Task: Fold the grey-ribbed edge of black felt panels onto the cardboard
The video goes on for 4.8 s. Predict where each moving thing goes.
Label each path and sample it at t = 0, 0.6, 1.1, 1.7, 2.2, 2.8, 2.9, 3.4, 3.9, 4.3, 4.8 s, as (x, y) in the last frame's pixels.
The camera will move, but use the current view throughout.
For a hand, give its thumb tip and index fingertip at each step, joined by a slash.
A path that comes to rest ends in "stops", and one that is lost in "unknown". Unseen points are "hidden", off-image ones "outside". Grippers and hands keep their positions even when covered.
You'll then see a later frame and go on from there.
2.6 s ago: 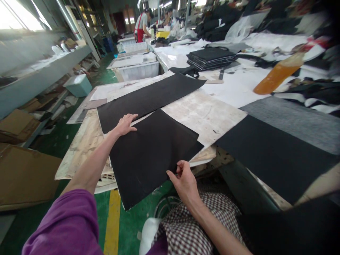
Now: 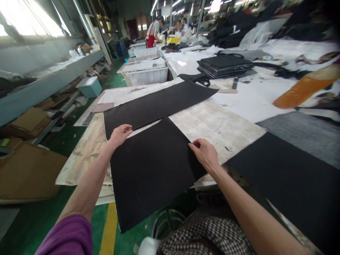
black felt panel: (153, 166) (154, 168) (196, 153) stops
left hand: (132, 131)/(132, 128) (145, 131)/(143, 126) unknown
right hand: (191, 144)/(193, 147) (195, 145)/(197, 145) outside unknown

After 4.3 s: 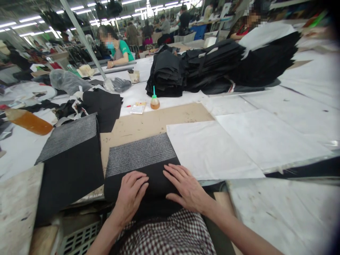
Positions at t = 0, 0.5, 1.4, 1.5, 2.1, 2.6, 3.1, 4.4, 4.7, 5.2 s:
black felt panel with grey-ribbed edge: (149, 177) (149, 175) (148, 183) (149, 185) (148, 185) (149, 182) (149, 184) (149, 184) (147, 185) (144, 185)
left hand: (144, 186)/(149, 179) (151, 167)/(151, 165) (151, 173)/(152, 169) (147, 174)/(147, 165) (118, 171)/(116, 161) (158, 162)/(159, 158) (157, 163)/(162, 161) (149, 166)/(154, 162) (142, 169)/(148, 166) (140, 171)/(145, 166)
right hand: (170, 190)/(163, 172) (169, 174)/(164, 170) (158, 173)/(153, 168) (157, 170)/(157, 166) (164, 165)/(166, 165) (171, 161)/(170, 155) (174, 156)/(172, 158) (170, 169)/(162, 159) (168, 170)/(159, 161) (156, 175)/(147, 164)

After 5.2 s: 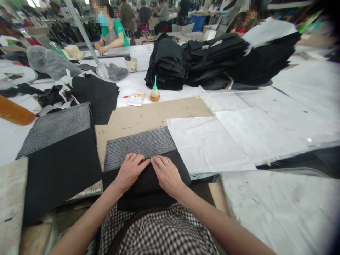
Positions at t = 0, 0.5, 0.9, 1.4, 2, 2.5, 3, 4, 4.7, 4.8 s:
black felt panel with grey-ribbed edge: (146, 178) (142, 178) (141, 177) (139, 178) (138, 179) (141, 180) (144, 180) (134, 181) (145, 203) (130, 219)
left hand: (143, 165)/(149, 160) (126, 171)/(133, 165) (119, 173)/(126, 166) (109, 177)/(116, 170) (95, 179)/(102, 173) (89, 183)/(98, 176) (113, 180)/(114, 173) (98, 154)/(88, 141) (80, 222)/(66, 200) outside/(41, 224)
right hand: (160, 169)/(151, 158) (156, 169)/(145, 161) (137, 172)/(130, 165) (131, 172)/(123, 167) (118, 178)/(108, 171) (117, 178)/(108, 172) (173, 164)/(163, 156) (172, 178)/(170, 176) unknown

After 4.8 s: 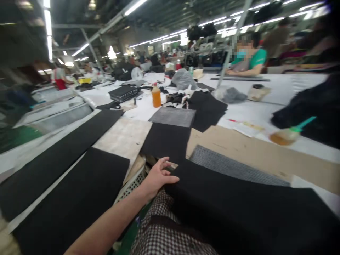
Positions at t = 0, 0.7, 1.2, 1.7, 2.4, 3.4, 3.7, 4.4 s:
black felt panel with grey-ribbed edge: (244, 216) (52, 183) (69, 202) (72, 199) (73, 201) (76, 197) stops
left hand: (177, 180)/(170, 159) (43, 161)/(42, 148) (64, 174)/(63, 165) (70, 170)/(69, 162) stops

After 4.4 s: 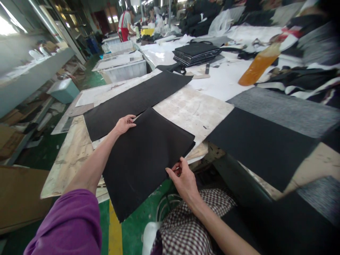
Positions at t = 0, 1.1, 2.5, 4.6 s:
black felt panel with grey-ribbed edge: (144, 157) (150, 169) hidden hidden
black felt panel with grey-ribbed edge: (300, 220) (300, 220) outside outside
left hand: (136, 125)/(136, 117) outside unknown

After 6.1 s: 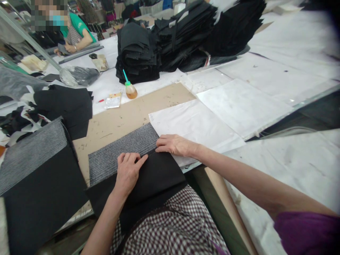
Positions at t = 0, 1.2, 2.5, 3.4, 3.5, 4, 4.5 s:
black felt panel with grey-ribbed edge: (139, 181) (131, 184) (131, 186) (127, 188) (127, 188) (125, 190) (124, 192)
left hand: (140, 161)/(147, 156) (133, 165)/(139, 159) (114, 178)/(121, 172) (97, 190)/(105, 181) (96, 191)/(105, 181) (81, 198)/(89, 189) (81, 202)/(89, 191)
right hand: (160, 151)/(158, 153) (159, 162)/(142, 156) (147, 168)/(132, 164) (127, 179)/(113, 176) (125, 179)/(113, 176) (109, 189)/(96, 185) (106, 191)/(95, 187)

